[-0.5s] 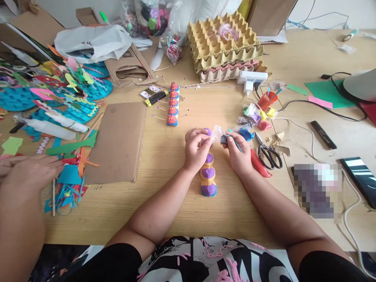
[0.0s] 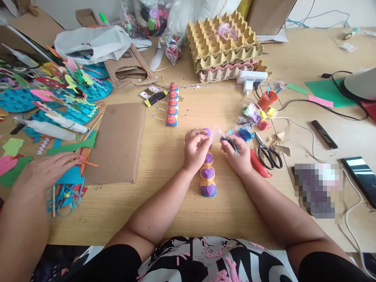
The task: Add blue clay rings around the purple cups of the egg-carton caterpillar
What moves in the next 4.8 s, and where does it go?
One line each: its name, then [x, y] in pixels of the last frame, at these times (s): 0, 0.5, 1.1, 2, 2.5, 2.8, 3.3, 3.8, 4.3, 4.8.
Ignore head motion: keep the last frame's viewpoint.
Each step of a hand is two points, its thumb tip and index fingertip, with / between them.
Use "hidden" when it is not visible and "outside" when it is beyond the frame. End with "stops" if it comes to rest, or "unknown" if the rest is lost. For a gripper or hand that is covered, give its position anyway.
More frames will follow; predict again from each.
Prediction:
egg-carton caterpillar with purple cups: [207, 164] [207, 164] [207, 164] [207, 153] [210, 143] stops
small clear bag of black clay: [224, 139] [224, 138] [223, 137] [229, 134] [249, 123] [273, 117] [225, 149] [240, 141] [238, 120] [238, 120]
thin light-blue sculpting tool: [231, 143] [234, 143] [232, 143] [236, 141] [253, 132] hidden hidden hidden hidden [253, 154]
left hand: [210, 137]/[209, 141] [199, 132]/[201, 130] [198, 132]/[193, 126] [206, 180]/[209, 172] [194, 143]/[189, 146] [197, 146]/[193, 145] [208, 152]/[207, 154] [210, 155]/[207, 148] [197, 146]/[201, 137] [200, 148]/[207, 143]
right hand: [221, 140]/[220, 142] [224, 137]/[223, 140] [222, 138]/[221, 135] [227, 135]/[225, 135] [251, 125]/[245, 124] [268, 117]/[270, 116] [223, 151]/[221, 149] [240, 141]/[240, 141] [234, 144]/[237, 140] [239, 141]/[238, 143]

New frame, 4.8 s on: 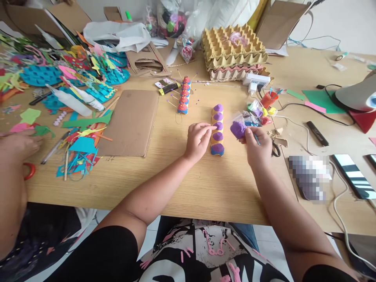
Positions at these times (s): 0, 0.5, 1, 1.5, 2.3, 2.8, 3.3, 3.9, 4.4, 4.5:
small clear bag of blue clay: [249, 125] [249, 125] [248, 125] [245, 129] [206, 133] [206, 132] [206, 132] [207, 133] [221, 140] [223, 144]
small clear bag of purple clay: [238, 128] [267, 115] [259, 116] [251, 116] [253, 121] [255, 123] [258, 122] stops
thin light-blue sculpting tool: [257, 139] [283, 123] hidden hidden hidden [268, 120] hidden hidden hidden hidden
left hand: [211, 129]/[216, 129] [212, 130]/[214, 130] [212, 131]/[214, 131] [217, 134]/[217, 130] [200, 127]/[205, 128] [200, 127]/[205, 127] [201, 126]/[206, 129] [201, 127]/[208, 128] [221, 151]/[223, 132] [225, 154]/[227, 136]
right hand: [246, 126]/[243, 130] [270, 118]/[269, 118] [245, 128]/[248, 123] [242, 132]/[244, 125] [246, 119]/[249, 119] [256, 118]/[256, 121] [255, 109]/[258, 117] [262, 103]/[263, 103] [226, 138]/[222, 142] [227, 141]/[223, 139]

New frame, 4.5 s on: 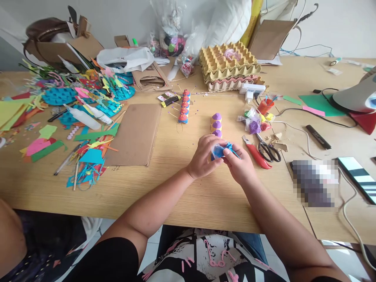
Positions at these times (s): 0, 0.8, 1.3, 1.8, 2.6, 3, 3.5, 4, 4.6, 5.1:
small clear bag of blue clay: [220, 150] [227, 152] [227, 151] [226, 151] [219, 139] [222, 143] [219, 143] [221, 143] [222, 144] [224, 146]
thin light-blue sculpting tool: hidden [232, 142] [235, 141] [236, 140] [242, 146] [235, 143] [232, 142] [233, 142] [234, 142] [231, 143]
left hand: [223, 160]/[224, 143] [220, 145]/[220, 148] [218, 145]/[217, 147] [220, 148]/[218, 150] [209, 140]/[208, 143] [220, 149]/[217, 152] [223, 151]/[219, 156] [224, 151]/[219, 154] [223, 149]/[218, 151] [220, 148]/[217, 150]
right hand: [223, 147]/[221, 146] [224, 150]/[221, 148] [225, 147]/[225, 149] [229, 146]/[229, 150] [223, 152]/[232, 159] [218, 152]/[222, 157] [221, 150]/[226, 159] [221, 149]/[227, 159] [223, 151]/[226, 158] [220, 155]/[224, 161]

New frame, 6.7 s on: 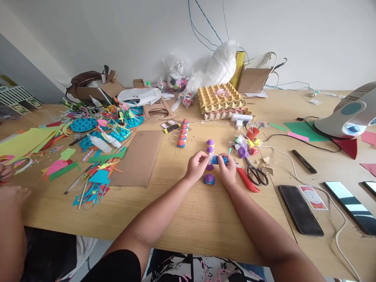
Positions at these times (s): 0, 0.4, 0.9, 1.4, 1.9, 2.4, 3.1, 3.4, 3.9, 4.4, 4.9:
thin light-blue sculpting tool: [229, 152] [227, 152] [261, 156] [300, 199] [235, 155] [229, 154] [226, 153] stops
left hand: [213, 155]/[208, 160] [209, 157]/[206, 162] [205, 154]/[204, 160] [206, 155]/[204, 160] [207, 157]/[206, 162] [209, 159]/[208, 163] [210, 160]/[210, 160] [208, 159]/[207, 161] [209, 160]/[207, 162] stops
right hand: [218, 154]/[219, 158] [216, 157]/[216, 160] [240, 163]/[238, 156] [281, 203]/[280, 189] [220, 158]/[223, 151] [216, 158]/[217, 160] unknown

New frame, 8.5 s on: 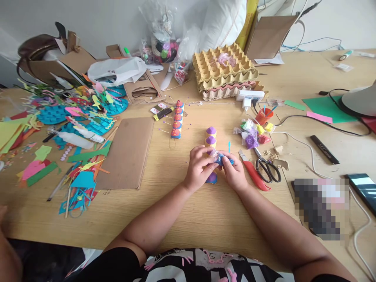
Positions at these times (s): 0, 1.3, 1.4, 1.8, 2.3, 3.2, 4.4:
thin light-blue sculpting tool: [229, 147] [234, 146] [234, 146] [239, 147] [238, 147] [237, 147] [231, 148]
left hand: [215, 162]/[216, 161] [208, 156]/[211, 163] [208, 156]/[210, 163] [214, 156]/[213, 154] [215, 158]/[214, 152] [216, 159]/[215, 155] [214, 157]/[214, 156]

